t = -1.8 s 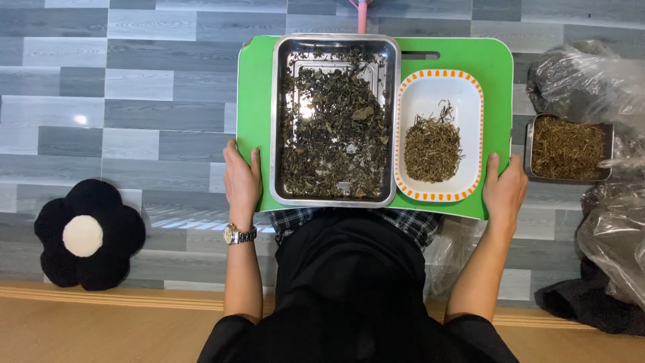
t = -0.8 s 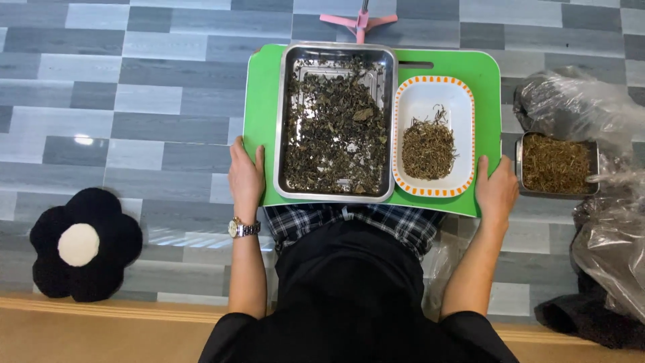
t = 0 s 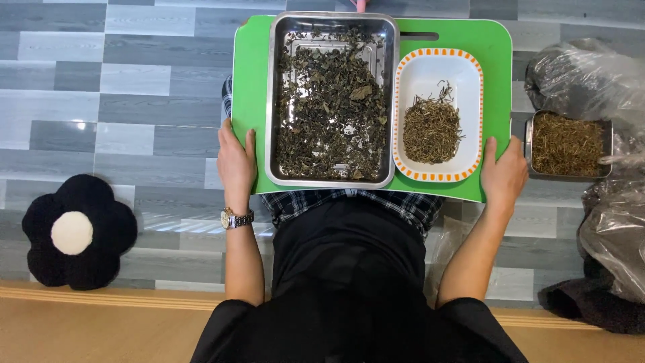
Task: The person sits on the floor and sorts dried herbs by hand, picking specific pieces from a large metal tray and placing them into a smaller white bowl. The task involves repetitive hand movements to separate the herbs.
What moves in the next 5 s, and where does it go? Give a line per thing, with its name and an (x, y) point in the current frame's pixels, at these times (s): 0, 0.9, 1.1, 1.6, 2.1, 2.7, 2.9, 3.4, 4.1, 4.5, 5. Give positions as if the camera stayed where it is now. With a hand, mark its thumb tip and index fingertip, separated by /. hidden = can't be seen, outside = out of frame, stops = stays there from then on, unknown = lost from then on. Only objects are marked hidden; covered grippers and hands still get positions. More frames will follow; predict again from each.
left hand: (251, 130)/(230, 120) (309, 142)/(307, 133) (321, 136)/(322, 128) (316, 131)/(319, 128) (334, 150)/(334, 139) (323, 158)/(319, 148) (323, 154)/(320, 149) (338, 150)/(334, 144) (333, 156)/(331, 151) (330, 155)/(331, 151) (331, 172)/(317, 139)
right hand: (493, 139)/(504, 142) (494, 143)/(509, 141) (495, 142)/(509, 140) (500, 144)/(522, 133) (439, 152)/(441, 144) (363, 156)/(366, 147) (355, 153)/(362, 149) (358, 146)/(357, 150) (349, 157)/(347, 152) (353, 155)/(352, 149) (349, 169)/(347, 135)

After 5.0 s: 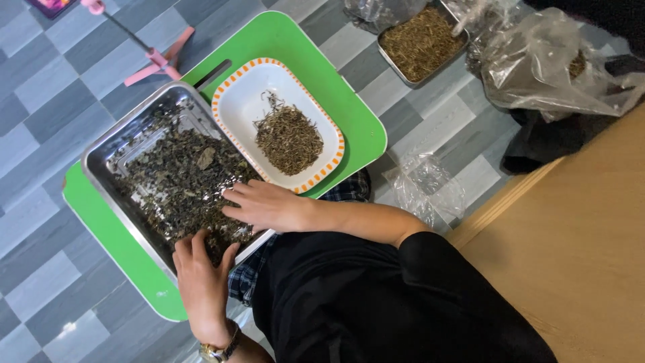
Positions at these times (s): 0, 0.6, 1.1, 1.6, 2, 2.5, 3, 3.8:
left hand: (238, 248)/(204, 232) (235, 236)/(224, 225) (219, 226)/(217, 226) (218, 225)/(218, 230) (225, 225)/(217, 231) (209, 229)/(199, 222) (212, 226)/(197, 217) (213, 222)/(196, 216)
right hand: (258, 227)/(230, 205) (240, 217)/(234, 218) (256, 222)/(229, 201) (232, 195)/(223, 192) (219, 202)/(214, 194) (215, 195)/(216, 193) (257, 169)/(258, 165) (215, 202)/(215, 200)

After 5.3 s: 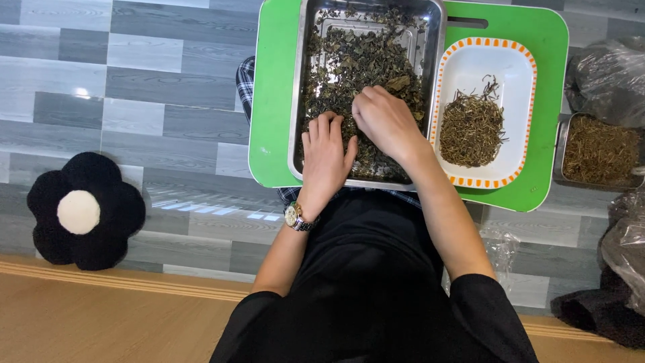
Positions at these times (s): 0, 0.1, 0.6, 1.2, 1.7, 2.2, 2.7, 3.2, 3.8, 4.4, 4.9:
large dried leaf: (398, 83) (398, 83) (398, 83) (398, 83) (398, 83) (382, 102) (379, 66) stops
thin dried herb stem: hidden (359, 114) (414, 124) (470, 129) hidden hidden hidden hidden hidden hidden hidden
left hand: (354, 138)/(342, 121) (355, 139)/(343, 120) (351, 138)/(345, 120) (358, 141)/(354, 125) (382, 145)/(395, 97) (360, 134)/(377, 120) (357, 83)/(370, 66) (403, 159)/(420, 90) (383, 101)/(395, 101) (383, 75)/(384, 71) (391, 124)/(393, 119)
right hand: (361, 110)/(363, 116) (363, 111)/(368, 118) (415, 126)/(416, 118) (473, 136)/(472, 126) (462, 137)/(464, 134) stops

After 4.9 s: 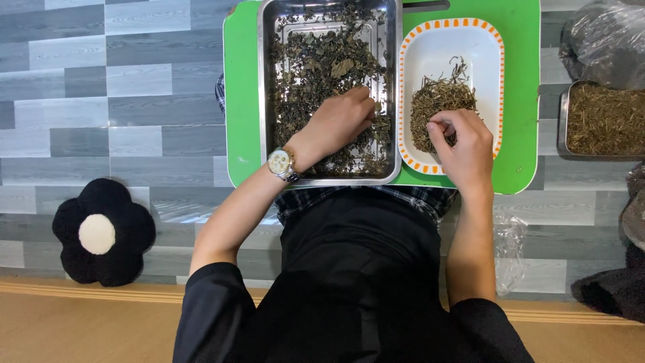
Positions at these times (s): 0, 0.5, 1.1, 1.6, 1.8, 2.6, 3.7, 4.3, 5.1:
left hand: (365, 122)/(365, 117) (371, 121)/(371, 118) (353, 135)/(364, 121) (351, 153)/(352, 152) (345, 153)/(348, 151) (345, 153)/(351, 151) (329, 144)/(342, 127) (305, 128)/(307, 117) (321, 146)/(317, 138)
right hand: (433, 123)/(435, 123) (433, 125)/(435, 124) (432, 125)/(435, 124) (353, 149)/(357, 148) (348, 149)/(354, 149) (351, 155)/(353, 152) (410, 141)/(419, 135) (349, 148)/(347, 134) (339, 148)/(339, 136)

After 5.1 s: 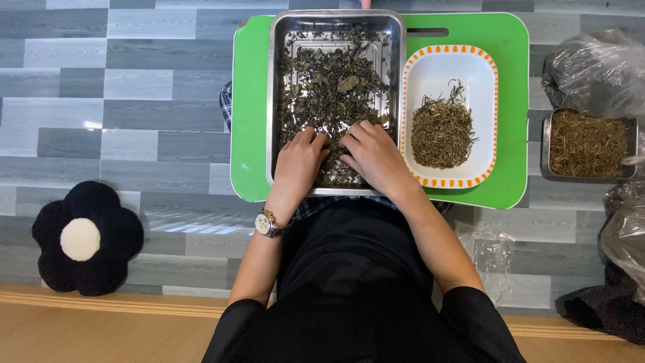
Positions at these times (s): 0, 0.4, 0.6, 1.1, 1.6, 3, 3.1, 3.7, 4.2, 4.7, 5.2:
left hand: (326, 153)/(323, 146) (334, 148)/(332, 143) (336, 148)/(335, 141) (330, 135)/(326, 135) (335, 168)/(331, 148) (335, 146)/(338, 138) (333, 147)/(338, 137) (329, 144)/(333, 134) (333, 147)/(332, 126) (336, 147)/(336, 133) (340, 179)/(328, 146)
right hand: (344, 156)/(345, 144) (337, 154)/(342, 139) (340, 148)/(345, 141) (356, 135)/(366, 130) (355, 171)/(355, 137) (350, 160)/(341, 118) (349, 155)/(340, 126) (349, 149)/(346, 134) (343, 155)/(332, 134) (368, 176)/(356, 143) (366, 160)/(358, 134)

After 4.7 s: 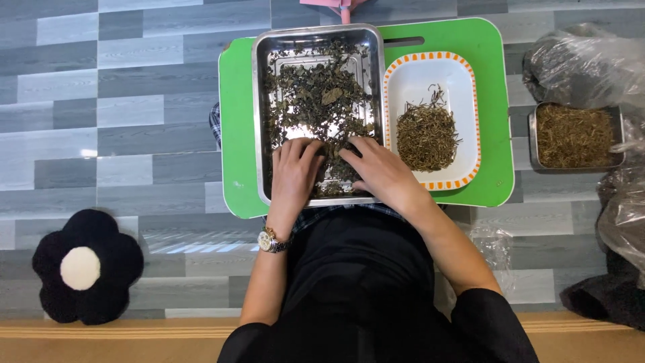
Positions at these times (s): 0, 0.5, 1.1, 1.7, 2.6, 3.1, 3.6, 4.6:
left hand: (323, 158)/(322, 144) (330, 188)/(316, 157) (316, 146)/(314, 150) (332, 145)/(328, 137) (324, 155)/(323, 150) (320, 155)/(323, 151) (317, 153)/(322, 148) (334, 163)/(331, 148)
right hand: (357, 184)/(343, 152) (353, 168)/(344, 143) (361, 141)/(357, 133) (348, 137)/(343, 130) (346, 145)/(341, 133) (344, 144)/(338, 133) (347, 138)/(347, 125) (341, 130)/(343, 129)

